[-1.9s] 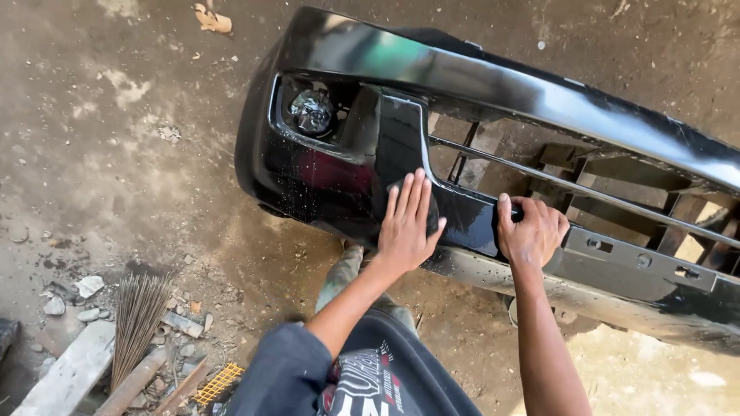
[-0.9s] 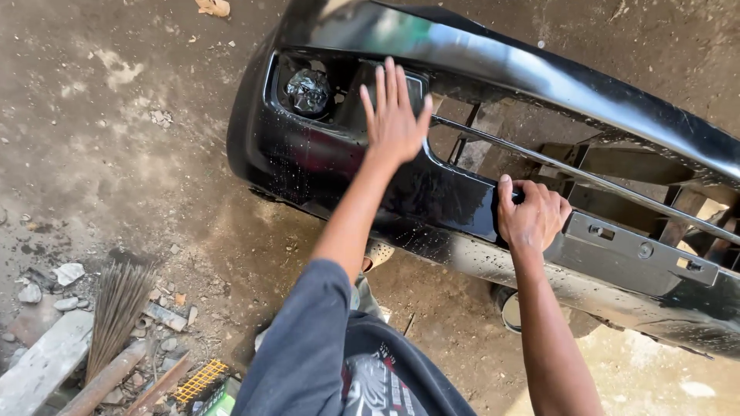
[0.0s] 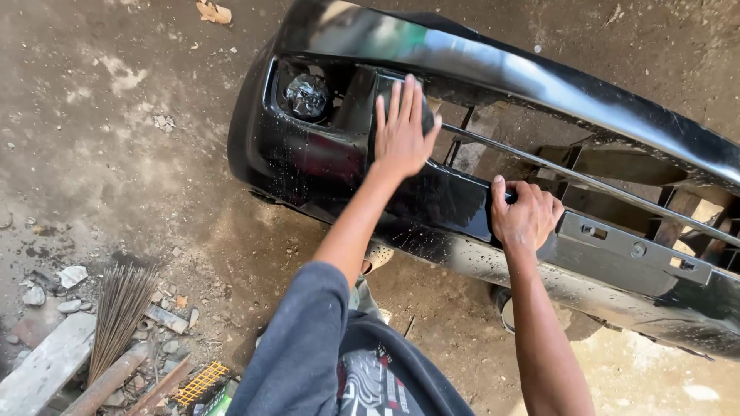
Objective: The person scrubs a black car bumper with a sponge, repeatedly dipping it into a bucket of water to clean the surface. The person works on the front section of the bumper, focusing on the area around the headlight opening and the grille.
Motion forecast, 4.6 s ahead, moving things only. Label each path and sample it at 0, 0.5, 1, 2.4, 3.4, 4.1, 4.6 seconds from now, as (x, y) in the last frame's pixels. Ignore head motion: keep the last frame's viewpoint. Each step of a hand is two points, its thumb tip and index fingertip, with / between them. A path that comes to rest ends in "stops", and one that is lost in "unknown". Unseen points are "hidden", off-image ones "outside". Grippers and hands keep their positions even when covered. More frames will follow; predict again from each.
dark gray sanding sponge: (414, 118) (413, 113) (409, 128) (408, 118) hidden (402, 162) (407, 132)
left hand: (438, 119)/(415, 81) (434, 118)/(411, 81) (433, 126)/(411, 88) (429, 116)/(402, 80) (421, 109)/(388, 73) (431, 165)/(397, 126) (434, 133)/(403, 97)

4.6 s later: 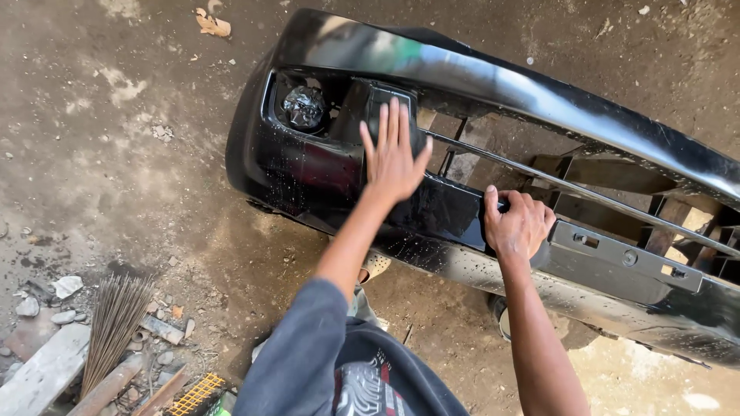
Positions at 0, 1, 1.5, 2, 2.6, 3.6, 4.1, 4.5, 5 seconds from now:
dark gray sanding sponge: (402, 139) (408, 115) (403, 121) (406, 150) (407, 203) (407, 142) hidden hidden hidden
left hand: (429, 140)/(399, 105) (431, 124)/(406, 88) (428, 130)/(399, 94) (431, 152)/(401, 116) (429, 200)/(400, 162) (431, 148)/(405, 107) (417, 129)/(382, 92) (412, 147)/(376, 110) (408, 123)/(372, 89)

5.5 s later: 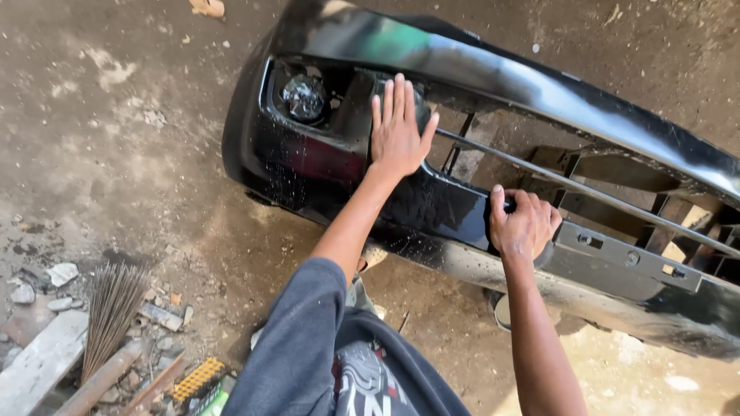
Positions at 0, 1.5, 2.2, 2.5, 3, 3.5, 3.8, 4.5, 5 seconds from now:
dark gray sanding sponge: (410, 116) (430, 171) (386, 178) (408, 184) (392, 134) (424, 145) (404, 133) (412, 140) (416, 148)
left hand: (432, 127)/(402, 90) (447, 170)/(422, 127) (367, 177)/(386, 174) (389, 173)/(384, 159) (420, 181)/(396, 155) (417, 172)/(392, 143) (415, 170)/(391, 142) (407, 168)/(388, 144) (406, 171)/(377, 147)
right hand: (497, 187)/(507, 194) (497, 193)/(508, 201) (397, 203)/(426, 166) (424, 182)/(441, 188) (405, 159)/(398, 114) (437, 173)/(428, 126) (418, 161)/(409, 116) (423, 173)/(420, 120) (420, 175)/(426, 126)

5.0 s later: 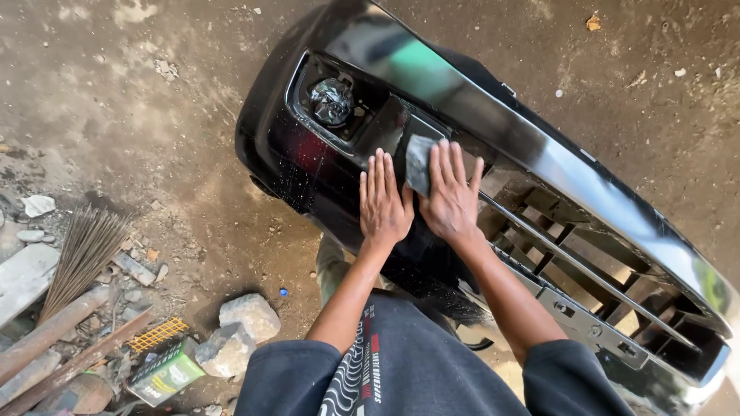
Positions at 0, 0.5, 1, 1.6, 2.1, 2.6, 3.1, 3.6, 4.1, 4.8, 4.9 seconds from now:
dark gray sanding sponge: (422, 164) (399, 129) (398, 145) (396, 142) (401, 146) (409, 206) (398, 165) (404, 139) (413, 170) (541, 232) (541, 245)
left hand: (407, 184)/(384, 153) (408, 182)/(386, 155) (382, 181)/(380, 160) (386, 175)/(379, 157) (391, 177)/(380, 159) (380, 175)/(386, 159) (371, 180)/(381, 161) (369, 180)/(364, 159) (371, 178)/(372, 160) (459, 223)/(452, 173) (470, 199)/(465, 146)
right hand: (419, 191)/(438, 145) (400, 154)/(411, 111) (400, 184)/(413, 130) (399, 178)/(413, 127) (411, 177)/(417, 127) (413, 231)/(421, 178) (396, 192)/(416, 139) (398, 177)/(426, 128) (405, 200)/(441, 161) (543, 240)/(543, 224) (545, 253)/(540, 239)

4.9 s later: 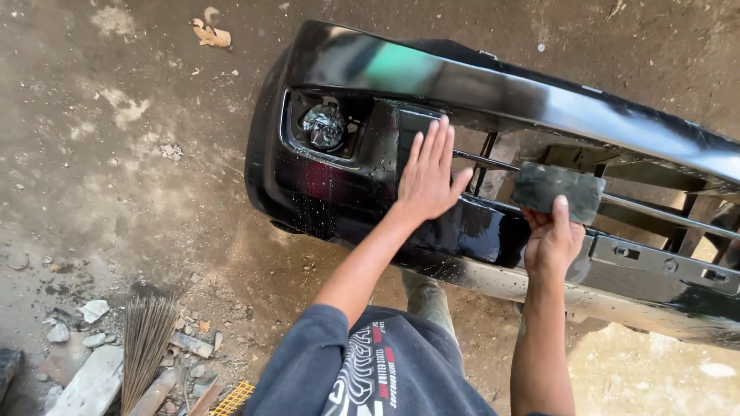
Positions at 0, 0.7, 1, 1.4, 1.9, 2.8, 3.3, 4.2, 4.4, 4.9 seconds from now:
dark gray sanding sponge: (557, 193) (514, 210) (469, 196) (418, 179) (412, 149) (411, 175) (403, 211) (399, 195) stops
left hand: (470, 172)/(448, 125) (477, 244)/(438, 191) (402, 184)/(381, 146) (444, 184)/(412, 146) (439, 157)/(407, 124) (436, 184)/(406, 148) (430, 215)/(400, 182) (429, 202)/(400, 166) (425, 143)/(397, 106) (425, 148)/(391, 113)
right hand: (563, 199)/(554, 188) (525, 210)/(512, 200) (491, 201)/(478, 204) (468, 155)/(476, 168) (466, 162)/(474, 171) (464, 155)/(472, 165) stops

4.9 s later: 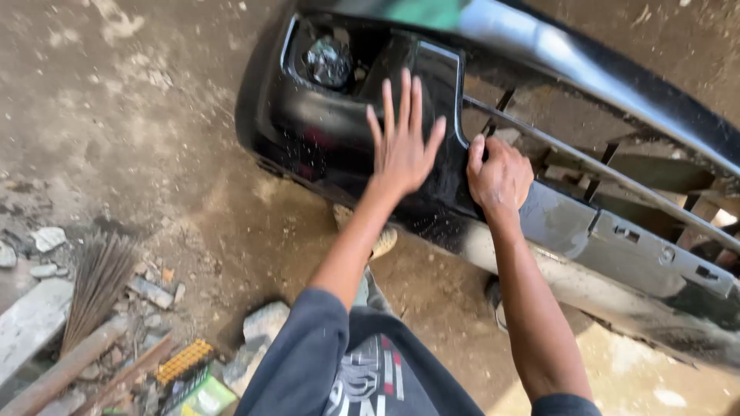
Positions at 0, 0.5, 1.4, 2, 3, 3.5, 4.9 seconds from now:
dark gray sanding sponge: (408, 170) (409, 170) (420, 165) (443, 149) (443, 93) (442, 81) (424, 118)
left hand: (443, 123)/(413, 80) (435, 179)/(415, 138) (447, 178)/(424, 135) (468, 157)/(443, 111) (474, 103)/(451, 58) (470, 89)/(442, 45) (454, 126)/(430, 81)

